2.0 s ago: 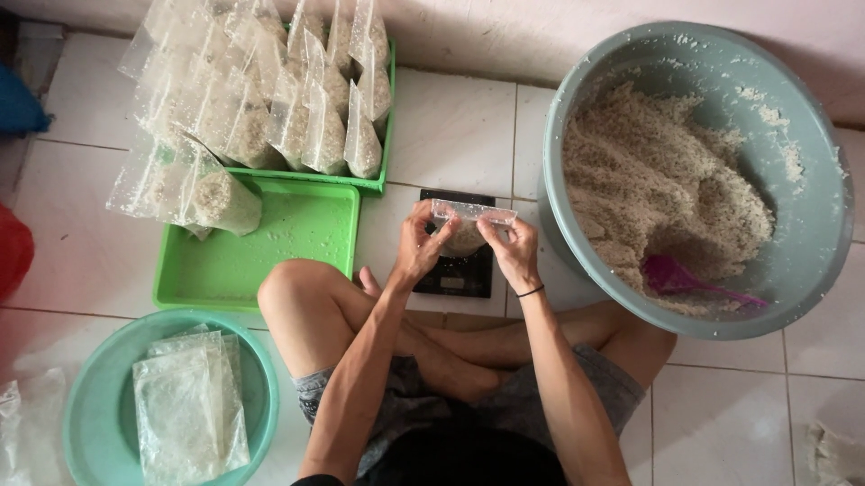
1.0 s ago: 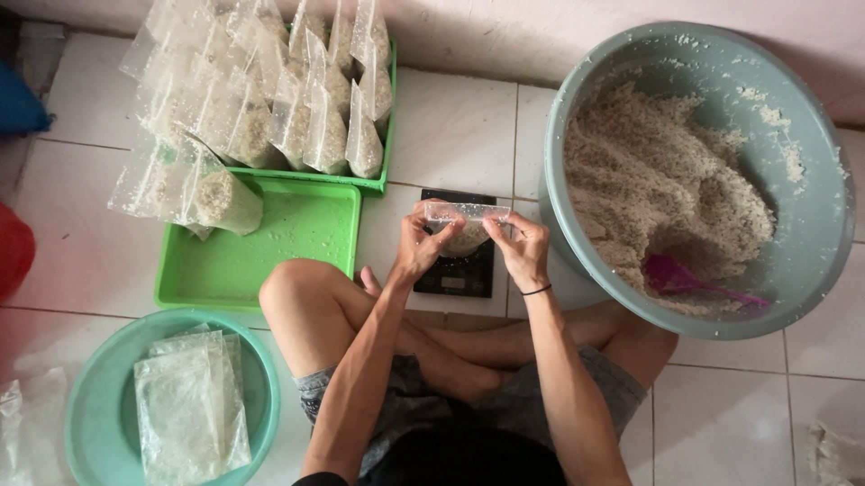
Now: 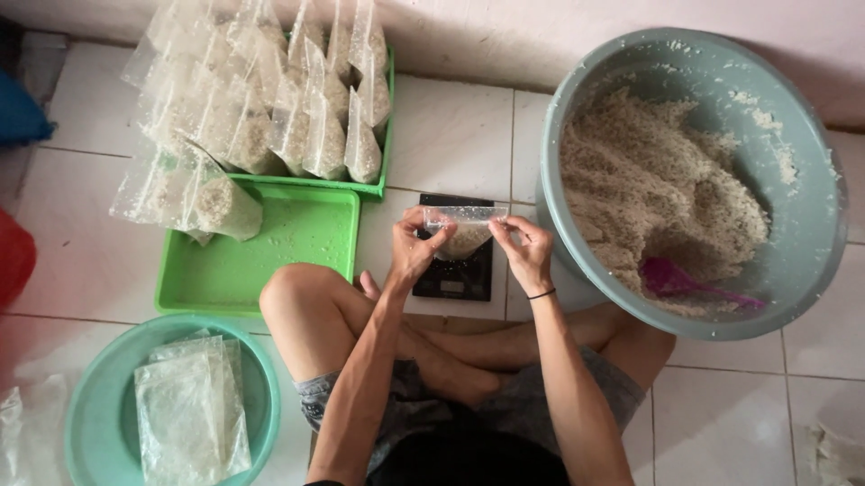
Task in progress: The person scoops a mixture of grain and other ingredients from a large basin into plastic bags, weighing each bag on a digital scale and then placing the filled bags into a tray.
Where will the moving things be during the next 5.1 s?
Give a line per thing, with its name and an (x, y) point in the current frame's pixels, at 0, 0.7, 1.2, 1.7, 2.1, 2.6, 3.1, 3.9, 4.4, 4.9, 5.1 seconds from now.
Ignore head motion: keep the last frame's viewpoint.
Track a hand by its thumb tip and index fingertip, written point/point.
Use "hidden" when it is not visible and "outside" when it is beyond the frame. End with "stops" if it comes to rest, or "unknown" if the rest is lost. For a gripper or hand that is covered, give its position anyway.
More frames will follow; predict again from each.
filled clear plastic bag of grain: (464, 232) (459, 234) (383, 208) (247, 230) (254, 206) stops
left hand: (455, 227)/(448, 221) (469, 267)/(443, 220) (405, 240)/(366, 199) (279, 251)/(231, 239) (279, 221)/(232, 220) (280, 240)/(265, 245) (284, 228)/(258, 235) (270, 256)/(262, 253) (196, 387)/(161, 388) (217, 409)/(109, 441) (217, 410)/(112, 435)
right hand: (485, 225)/(490, 220) (494, 221)/(497, 219) (459, 199)/(461, 177) (455, 257)/(452, 243) (461, 266)/(467, 243) (469, 271)/(471, 254) (487, 273)/(487, 257) (484, 280)/(485, 267) (493, 273)/(491, 263) (484, 278)/(482, 268) (486, 279)/(485, 269)

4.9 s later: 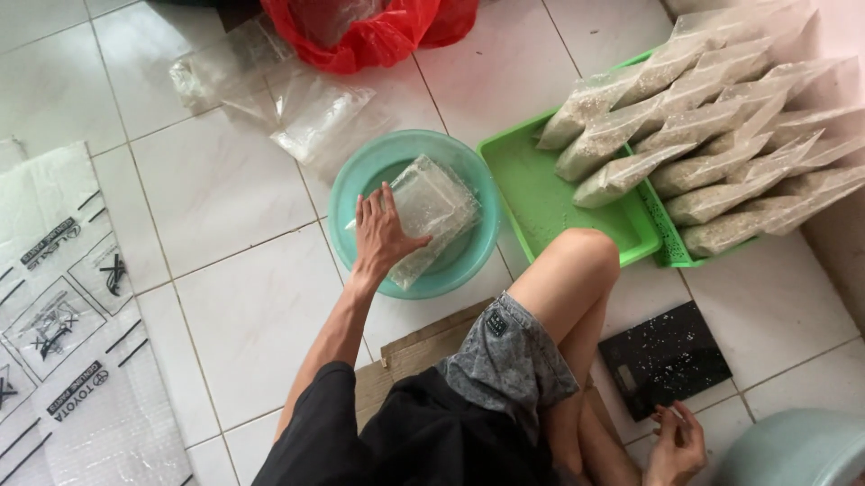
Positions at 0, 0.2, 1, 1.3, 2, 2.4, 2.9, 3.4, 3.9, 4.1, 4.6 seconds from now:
clear plastic zip pouch: (419, 216) (422, 216) (816, 355) (769, 407) (768, 400) (754, 386) (746, 405) (760, 386) (779, 396) (780, 391) (762, 397)
left hand: (431, 240)/(383, 182) (437, 243)/(393, 183) (753, 400)/(818, 287) (695, 422)/(784, 360) (705, 420)/(769, 367) (710, 404)/(776, 366) (697, 410)/(763, 395) (723, 416)/(774, 358) (740, 397)/(780, 362) (734, 399)/(793, 342) (680, 404)/(750, 354)
right hand: (671, 410)/(677, 403) (668, 412)/(673, 405) (697, 437)/(701, 424) (728, 438)/(774, 437) (736, 411)/(765, 422) (764, 429)/(821, 432) (750, 437)/(780, 402) (741, 424)/(792, 411) (789, 431)/(801, 435) (801, 440)/(808, 443) (719, 389)/(848, 423)

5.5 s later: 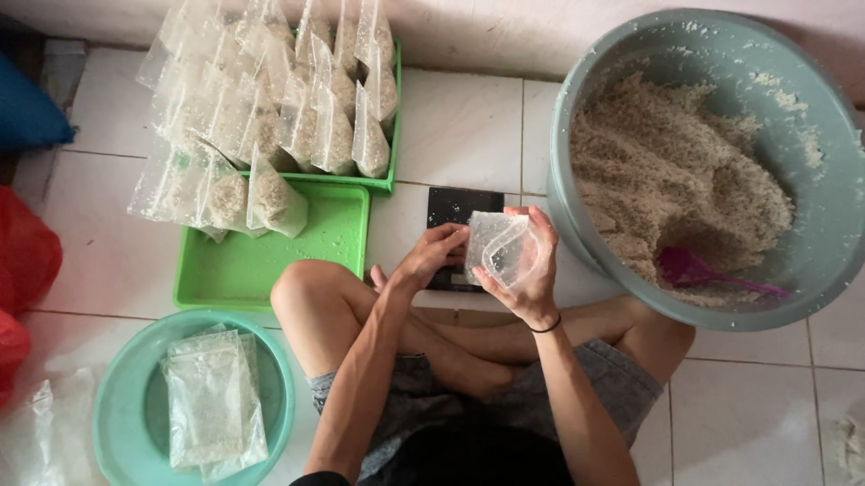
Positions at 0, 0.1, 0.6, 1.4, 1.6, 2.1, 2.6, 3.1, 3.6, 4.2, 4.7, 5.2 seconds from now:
clear plastic zip pouch: (503, 248) (501, 249) (489, 255) (490, 251) (490, 257) (485, 260) (505, 241) (514, 231) (478, 234) (480, 211) (489, 222) (464, 234)
left hand: (471, 227)/(475, 232) (466, 227)/(473, 236) (460, 224)/(469, 233) (466, 235)/(470, 245) (459, 223)/(470, 232) (459, 219)/(464, 230) (472, 229)/(476, 245) (488, 252)/(459, 202) (487, 268)/(472, 207) (460, 217)/(459, 205) (484, 262)/(462, 196) (486, 272)/(458, 186)
right hand: (471, 270)/(535, 208) (474, 271)/(535, 208) (465, 282)/(509, 216) (468, 281)/(511, 221) (469, 284)/(512, 224) (462, 293)/(500, 230) (480, 264)/(539, 201) (480, 252)/(532, 185) (451, 265)/(491, 195) (507, 207)/(516, 191) (497, 245)/(495, 186) (485, 259)/(468, 209)

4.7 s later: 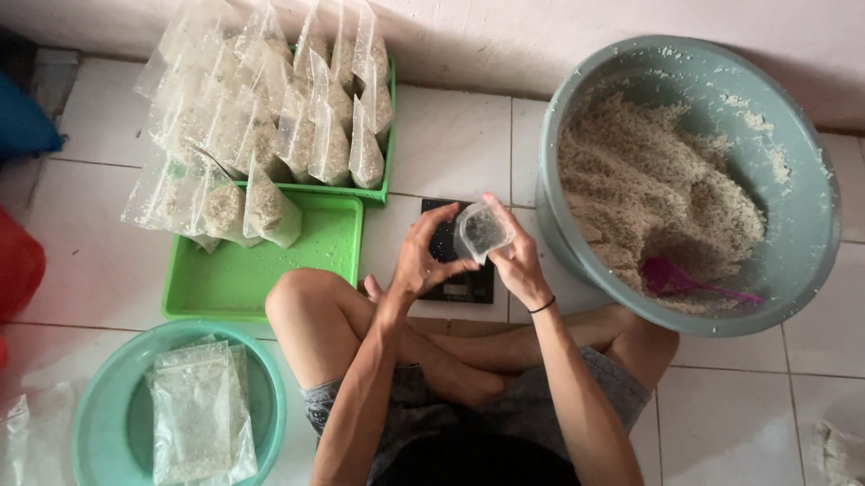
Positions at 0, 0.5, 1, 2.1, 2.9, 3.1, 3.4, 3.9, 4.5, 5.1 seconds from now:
clear plastic zip pouch: (482, 231) (459, 242) (468, 240) (697, 188) (671, 196) (652, 192) (663, 199) stops
purple plastic scoop: (680, 282) (680, 282) (680, 282) (680, 282) (676, 276) (696, 247) (696, 239) (683, 270) (741, 235) (737, 191)
left hand: (478, 270)/(457, 206) (480, 280)/(453, 196) (473, 279)/(458, 201) (721, 268)/(742, 118) (686, 241)/(670, 159) (660, 229)/(652, 154) (670, 237)/(658, 169) (667, 240)/(658, 167) (669, 242)/(650, 179) (666, 240)/(646, 163)
right hand: (491, 253)/(489, 196) (480, 266)/(463, 218) (452, 283)/(482, 206) (605, 245)/(652, 181) (706, 276)/(706, 281) (730, 273)/(729, 276) (729, 266)/(728, 261) (707, 267)/(730, 286) (785, 256)/(784, 283) (784, 218)/(795, 253)

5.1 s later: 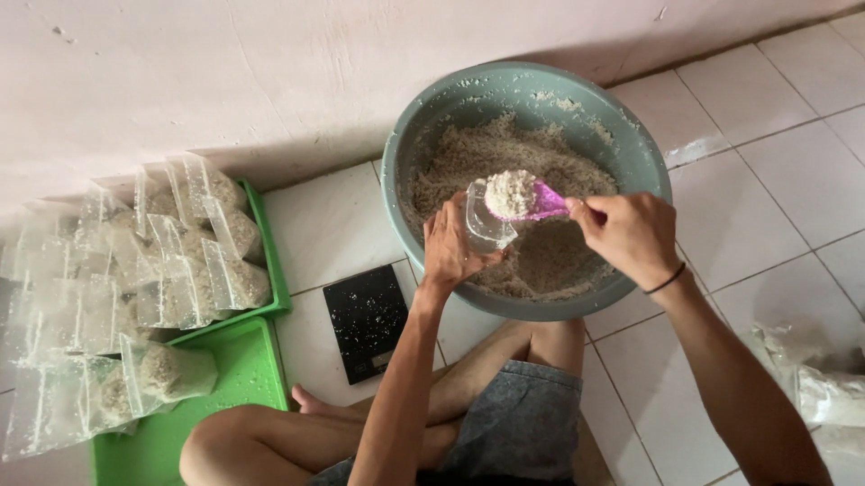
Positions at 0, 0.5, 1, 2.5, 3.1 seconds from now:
purple plastic scoop: (528, 198) (514, 207) (511, 196) (557, 261) (571, 215)
right hand: (572, 207)/(597, 230) (552, 215)/(570, 231) (549, 215)/(562, 216) (570, 254)/(588, 259) (610, 220)/(615, 236)

